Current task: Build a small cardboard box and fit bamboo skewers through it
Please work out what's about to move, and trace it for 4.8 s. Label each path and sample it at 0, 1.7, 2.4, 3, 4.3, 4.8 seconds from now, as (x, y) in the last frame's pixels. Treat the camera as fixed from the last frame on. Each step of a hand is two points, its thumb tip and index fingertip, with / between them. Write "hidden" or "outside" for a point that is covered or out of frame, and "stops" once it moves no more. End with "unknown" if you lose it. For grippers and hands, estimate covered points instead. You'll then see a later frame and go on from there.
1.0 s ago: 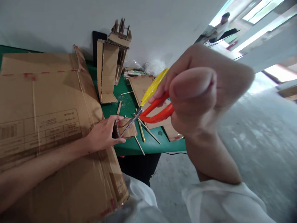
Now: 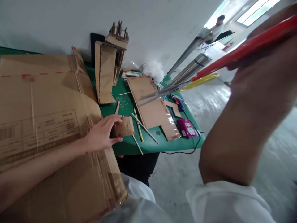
red and yellow scissors: (185, 84) (147, 96) (136, 103) stops
long bamboo skewer: (145, 129) (145, 129) (142, 125) (150, 128) (139, 105) (131, 114)
left hand: (123, 139)/(121, 124) (123, 137)/(121, 117) (121, 138)/(123, 119) stops
right hand: outside/(286, 32) (171, 95)/(165, 104) (141, 122)/(146, 125) (147, 128)/(150, 130) (128, 114)/(127, 118) (123, 119)/(124, 125)

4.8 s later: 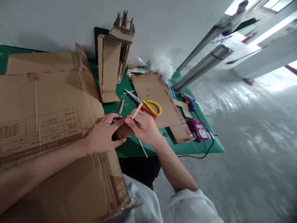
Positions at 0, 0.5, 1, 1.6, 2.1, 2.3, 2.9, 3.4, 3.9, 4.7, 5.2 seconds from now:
long bamboo skewer: (135, 115) (165, 104) (144, 105) (141, 105) (123, 108) (124, 109) (120, 112) (128, 114) (127, 117) (130, 114) (130, 114)
left hand: (123, 139)/(127, 121) (126, 139)/(128, 119) (125, 138)/(127, 119) (125, 139)/(128, 119) (125, 139)/(122, 126) (125, 139)/(124, 125) (125, 138)/(125, 124) (122, 138)/(125, 123) (123, 138)/(125, 124) (124, 138)/(128, 120) (124, 138)/(128, 120)
right hand: (126, 120)/(127, 125) (156, 105)/(145, 115) (131, 112)/(129, 119) (128, 112)/(127, 119) (117, 116)/(119, 124) (115, 117)/(121, 125) (114, 119)/(123, 129) (122, 120)/(121, 122) (120, 121)/(122, 124) (131, 104)/(132, 104) (126, 94)/(123, 93)

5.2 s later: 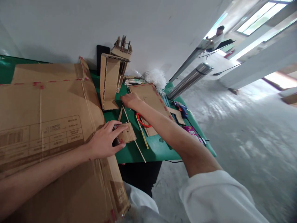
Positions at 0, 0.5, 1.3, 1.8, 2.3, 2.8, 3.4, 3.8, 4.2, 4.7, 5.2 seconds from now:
small cardboard box with holes: (125, 134) (125, 134) (125, 134) (127, 140) stops
long bamboo skewer: hidden hidden (149, 114) (140, 116) (138, 120) (140, 119) (140, 116) (139, 114) (138, 120) (141, 120) (140, 122)
flat notched cardboard sheet: (152, 110) (152, 110) (152, 110) (152, 110) (163, 109) (170, 108) (190, 103) (195, 100) (159, 109) stops
tall cardboard structure with sticks: (113, 76) (114, 76) (116, 75) (116, 75) (116, 75) (116, 75) (116, 75) (116, 75) (116, 75) (116, 75) (119, 68)
left hand: (124, 144)/(127, 127) (124, 145)/(127, 127) (126, 144)/(123, 120) (118, 125)/(121, 126) (120, 126)/(122, 126) (119, 126)/(121, 128) (118, 126)/(121, 133) (117, 125)/(117, 136) (117, 127)/(114, 136) stops
right hand: (125, 102)/(122, 101) (117, 105)/(116, 103) (170, 113)/(172, 114) (164, 110)/(160, 113) unknown

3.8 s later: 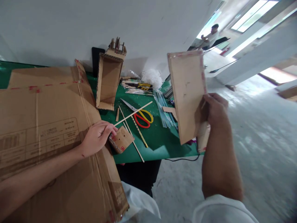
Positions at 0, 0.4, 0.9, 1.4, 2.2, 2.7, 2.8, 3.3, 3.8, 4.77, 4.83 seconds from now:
long bamboo skewer: (133, 114) (132, 120) (136, 120) (135, 122) (135, 123) (142, 127) (145, 138) (148, 167) (143, 154) (137, 139) (137, 139)
flat notched cardboard sheet: (190, 98) (156, 108) stops
tall cardboard structure with sticks: (110, 77) (110, 77) (110, 77) (113, 69) (113, 77) (118, 76) stops
left hand: (112, 125)/(114, 136) (114, 128)/(110, 136) (114, 129)/(111, 137) (114, 129)/(111, 138) (115, 129)/(111, 138) (114, 130)/(116, 135) (115, 132)/(118, 136) (125, 156)/(130, 132) (118, 133)/(116, 115) (104, 101)/(107, 96) (105, 95)/(105, 92)
right hand: (201, 97)/(200, 99) (167, 97)/(169, 100) (131, 108)/(130, 106) (113, 104)/(113, 103) (113, 110)/(109, 106) (124, 117)/(120, 111) (131, 128)/(125, 119) (143, 169)/(139, 159) (140, 160)/(138, 150) (133, 136)/(132, 133) (133, 136)/(132, 133)

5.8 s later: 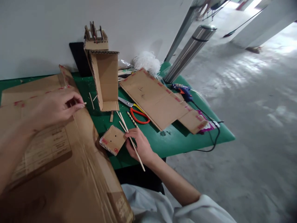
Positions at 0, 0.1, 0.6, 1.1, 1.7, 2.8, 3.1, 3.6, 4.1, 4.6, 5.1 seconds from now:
small cardboard box with holes: (113, 140) (113, 140) (113, 140) (113, 140) (113, 140) (114, 145) (115, 144) (115, 144) (116, 143) (119, 142) (117, 140)
long bamboo skewer: (132, 142) (132, 142) (133, 142) (132, 142) (132, 142) (133, 146) (133, 146) (133, 146) (128, 156) (130, 153) (128, 145)
short bamboo piece: hidden (97, 125) (121, 139) (121, 141) (121, 140) (118, 142) (119, 142) (119, 142) (114, 148) (115, 145) (84, 106)
right hand: (128, 140)/(125, 136) (128, 140)/(125, 136) (128, 140)/(125, 136) (128, 140)/(126, 137) (129, 142)/(125, 137) (126, 144)/(123, 143) (126, 144)/(123, 143) (126, 144)/(123, 144) (121, 150)/(118, 151) (123, 146)/(119, 146) (123, 144)/(118, 141)

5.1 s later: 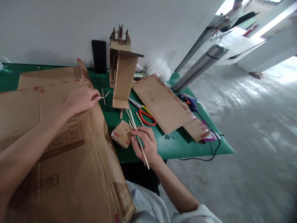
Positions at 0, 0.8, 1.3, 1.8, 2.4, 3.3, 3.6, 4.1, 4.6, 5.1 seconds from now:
long bamboo skewer: (139, 139) (148, 148) (152, 147) (155, 149) (154, 154) stops
short bamboo piece: (101, 97) (110, 92) stops
yellow patterned pencil: (141, 121) (141, 121) (141, 121) (141, 121) (141, 121) (141, 121) (147, 127) (184, 132) (165, 120) (166, 119)
left hand: (101, 99)/(100, 99) (108, 100)/(103, 104) (124, 132)/(127, 130) (123, 132)/(130, 130) (124, 132)/(130, 129) (132, 131)/(131, 132) stops
right hand: (134, 138)/(131, 134) (144, 148)/(144, 141) (149, 147)/(147, 146) (151, 149)/(150, 148) (150, 152)/(150, 152) (155, 141)/(152, 137) (146, 127)/(146, 122) (168, 129)/(164, 126) (153, 111)/(144, 131) (137, 122)/(140, 137)

